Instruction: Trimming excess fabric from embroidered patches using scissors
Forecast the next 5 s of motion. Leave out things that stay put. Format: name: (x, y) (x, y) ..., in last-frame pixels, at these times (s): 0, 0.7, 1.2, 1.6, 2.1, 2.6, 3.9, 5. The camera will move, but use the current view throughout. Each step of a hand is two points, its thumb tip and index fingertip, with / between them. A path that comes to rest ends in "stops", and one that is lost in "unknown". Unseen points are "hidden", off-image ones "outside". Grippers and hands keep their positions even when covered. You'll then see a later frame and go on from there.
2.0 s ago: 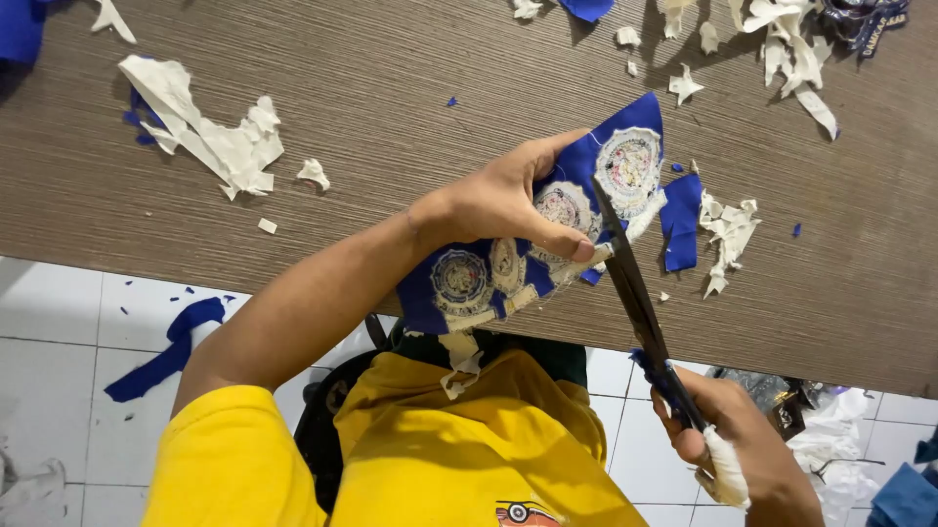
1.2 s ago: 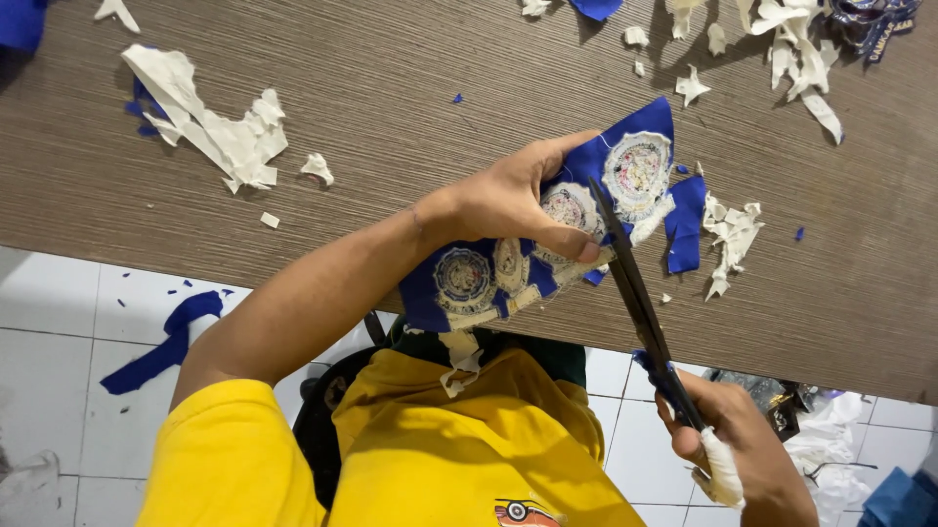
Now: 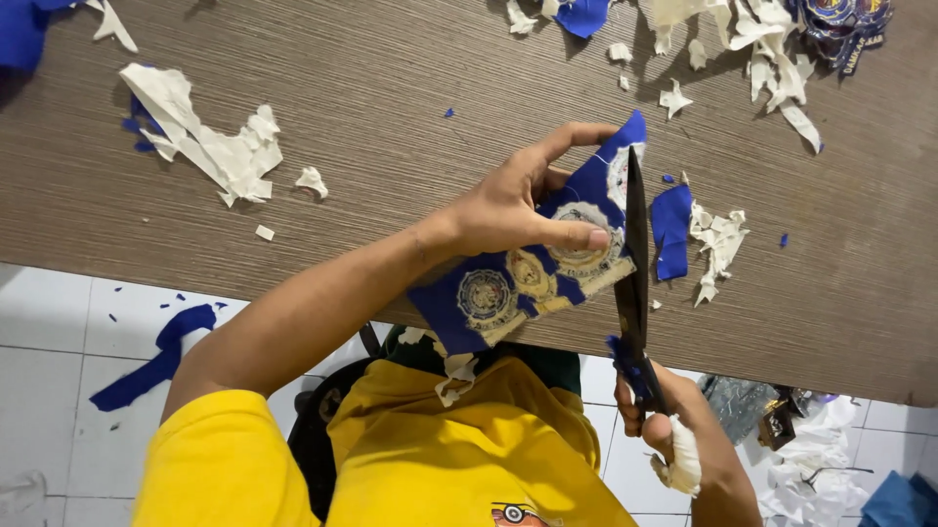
large black scissors with wrapped handles: (635, 325) (631, 320) (630, 316) (632, 317) (639, 321) (633, 334) (623, 335) (715, 271)
blue fabric strip with embroidered patches: (545, 252) (547, 254) (551, 251) (544, 254) (535, 252) (525, 264) (523, 288) (582, 239)
left hand: (600, 242)/(619, 135) (603, 242)/(610, 124) (601, 244)/(615, 126) (599, 242)/(612, 121) (597, 241)/(592, 161) (583, 236)/(571, 228) (584, 266)/(573, 257) (592, 150)/(585, 157)
right hand: (663, 417)/(621, 404) (657, 411)/(617, 407) (646, 410)/(613, 405) (647, 412)/(625, 409) (645, 410)/(635, 410) (655, 421)/(637, 423) (659, 428)/(626, 424) (660, 353)/(662, 348)

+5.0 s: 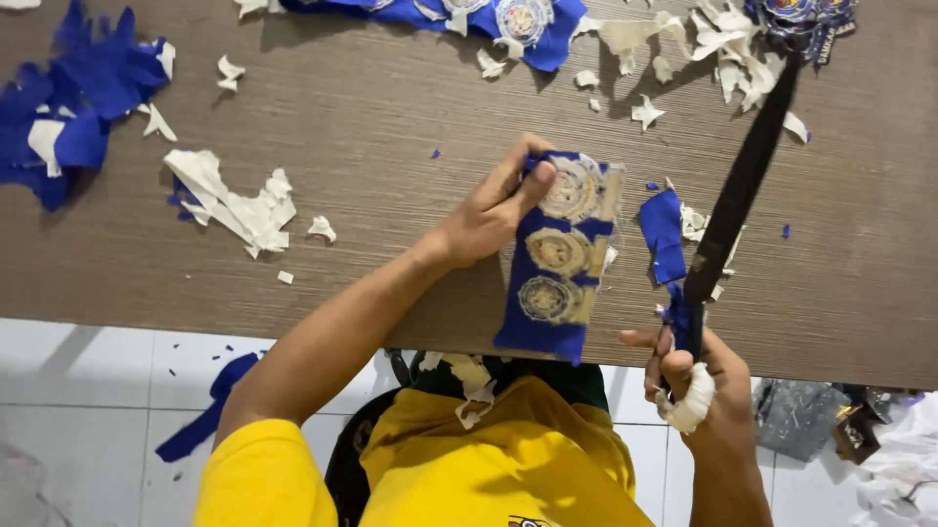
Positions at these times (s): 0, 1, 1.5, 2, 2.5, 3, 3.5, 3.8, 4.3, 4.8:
large black scissors with wrapped handles: (706, 269) (626, 324) (619, 306) (619, 309) (620, 305) (618, 299) (744, 228) (772, 225) (791, 237) (800, 206)
blue fabric strip with embroidered patches: (557, 252) (550, 207) (547, 226) (546, 232) (546, 233) (546, 242) (565, 274) (575, 270) (574, 253) (607, 259)
left hand: (551, 172)/(551, 178) (562, 197)/(564, 168) (573, 224)/(572, 193) (569, 219)/(571, 199) (570, 218)/(572, 204) (571, 227)/(574, 223) (588, 275)/(599, 243) (598, 278)/(603, 246) (584, 234)/(580, 235) (588, 326)/(592, 295)
right hand: (664, 355)/(666, 350) (628, 408)/(609, 399) (616, 392)/(610, 392) (641, 407)/(606, 390) (638, 407)/(609, 389) (611, 391)/(608, 390) (629, 316)/(658, 314) (649, 275)/(672, 294) (705, 301)/(701, 306) (657, 260)/(685, 279)

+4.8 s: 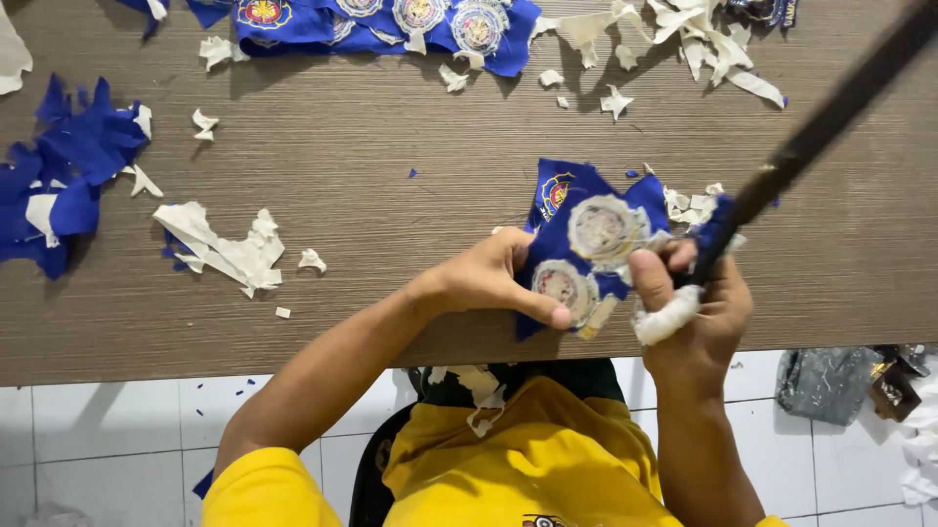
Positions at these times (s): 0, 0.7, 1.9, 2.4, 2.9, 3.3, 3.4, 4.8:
large black scissors with wrapped handles: (771, 179) (809, 240) (627, 348) (624, 329) (617, 317) (616, 318) stops
blue fabric strip with embroidered patches: (586, 256) (596, 237) (523, 206) (525, 209) (527, 209) (526, 210) (524, 210) (538, 215)
left hand: (575, 325)/(577, 293) (571, 271)/(588, 215) (543, 233)/(544, 172) (548, 234)/(544, 181) (547, 239)/(542, 191) (543, 239)/(541, 195) (543, 236)/(540, 196) (550, 243)/(545, 184)
right hand: (638, 250)/(668, 265) (644, 270)/(683, 286) (684, 427)/(650, 439) (636, 401)/(645, 414) (626, 397)/(637, 405) (637, 403)/(639, 402) (639, 402)/(643, 404) (642, 400)/(615, 401)

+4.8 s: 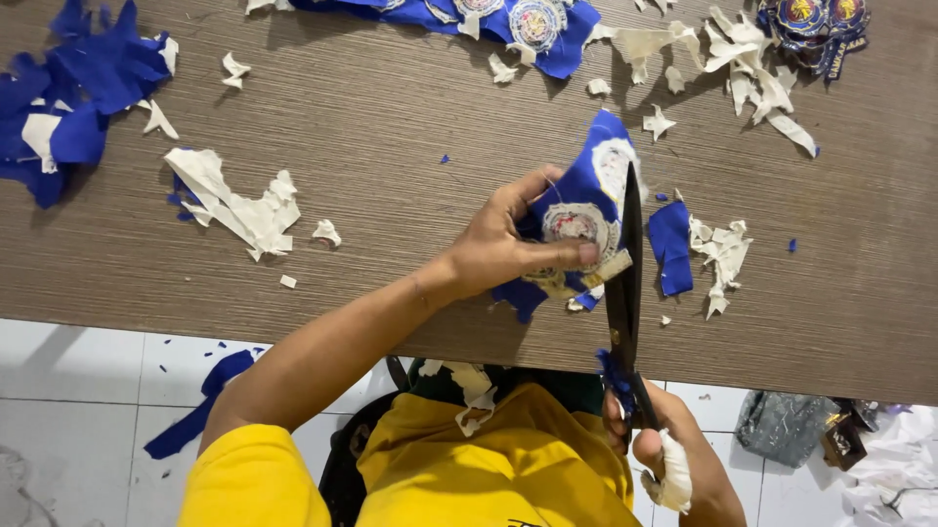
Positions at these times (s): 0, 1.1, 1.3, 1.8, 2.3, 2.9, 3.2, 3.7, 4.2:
large black scissors with wrapped handles: (624, 337) (627, 328) (628, 328) (630, 330) (622, 336) (625, 358) (618, 359) (618, 352) (619, 347)
blue fabric strip with embroidered patches: (580, 224) (578, 236) (576, 236) (572, 243) (563, 242) (567, 248) (549, 274) (563, 284) (562, 284)
left hand: (592, 255)/(591, 193) (592, 246)/(594, 245) (591, 245)/(601, 239) (593, 246)/(610, 226) (586, 246)/(575, 248) (586, 255)/(575, 242) (579, 273)/(585, 242) (586, 296)/(552, 275) (587, 292)/(560, 276)
right hand: (652, 425)/(615, 420) (641, 423)/(620, 411) (632, 415)/(625, 413) (630, 417)/(626, 411) (617, 421)/(627, 419) (668, 450)/(635, 441) (672, 458)/(632, 444) (664, 452)/(612, 432) (655, 444)/(631, 435)

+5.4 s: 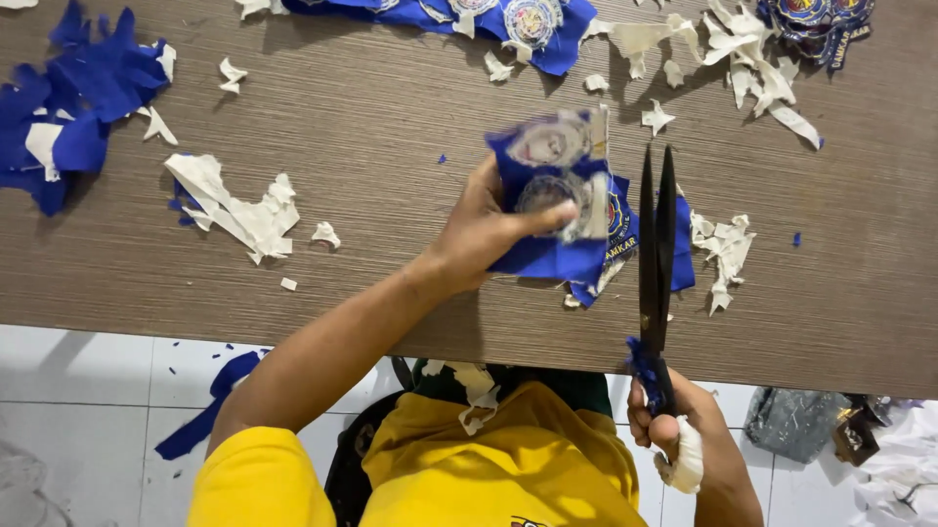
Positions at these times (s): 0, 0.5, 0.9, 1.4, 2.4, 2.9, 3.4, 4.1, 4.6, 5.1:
large black scissors with wrapped handles: (654, 325) (643, 345) (651, 346) (636, 361) (636, 347) (633, 343) (634, 343) (636, 344) (637, 343) (634, 336)
blue fabric strip with embroidered patches: (551, 193) (560, 167) (551, 194) (569, 165) (556, 209) (552, 211) (552, 213) (551, 215) (550, 214) (559, 216)
left hand: (567, 214)/(558, 165) (546, 178)/(559, 156) (567, 201)/(563, 173) (556, 187)/(561, 136) (585, 249)/(569, 134) (583, 246)/(567, 134) (582, 249)/(567, 136) (578, 249)/(566, 136) (579, 251)/(566, 137) (577, 241)/(555, 169)
right hand: (668, 425)/(634, 405) (655, 425)/(637, 417) (685, 427)/(643, 417) (684, 442)/(639, 438) (672, 445)/(635, 419) (655, 431)/(642, 424) (660, 438)/(646, 427) (653, 428)/(653, 426) (649, 428)/(658, 427) (631, 405)/(632, 405)

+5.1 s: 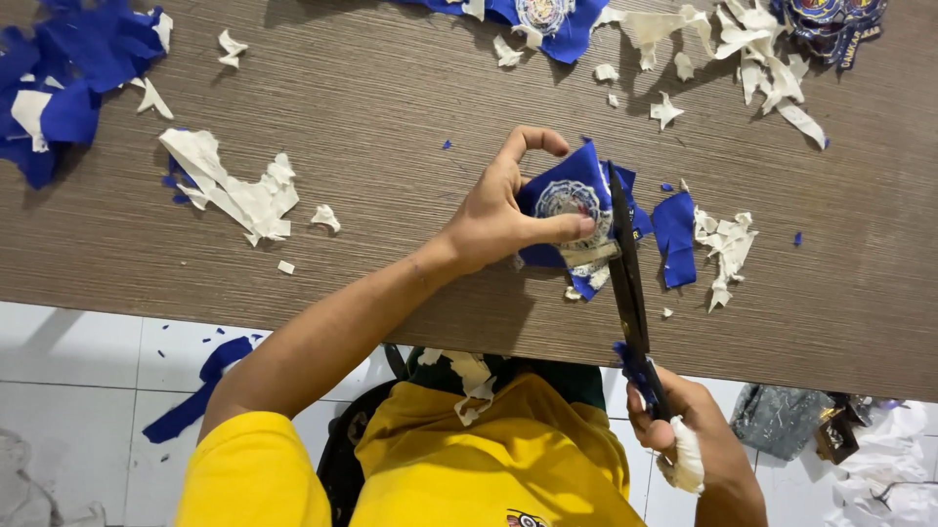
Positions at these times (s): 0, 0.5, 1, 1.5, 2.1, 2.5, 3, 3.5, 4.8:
large black scissors with wrapped handles: (635, 331) (622, 325) (627, 329) (626, 320) stops
blue fabric strip with embroidered patches: (569, 206) (573, 222) (580, 217) (578, 211) (573, 220) (595, 204) (583, 208) (570, 212) (587, 210)
left hand: (587, 232)/(566, 158) (590, 241)/(547, 181) (592, 241)/(547, 181) (594, 237)/(563, 146) (591, 241)/(572, 128) (593, 241)/(575, 134) (588, 241)/(567, 119) (589, 236)/(563, 109) (592, 241)/(579, 123)
right hand: (630, 399)/(630, 399) (649, 422)/(609, 403) (663, 428)/(612, 412) (650, 420)/(607, 397) (648, 419)/(608, 401) (636, 414)/(603, 399) (633, 413)/(609, 400) (628, 405)/(620, 403) (637, 416)/(604, 399)

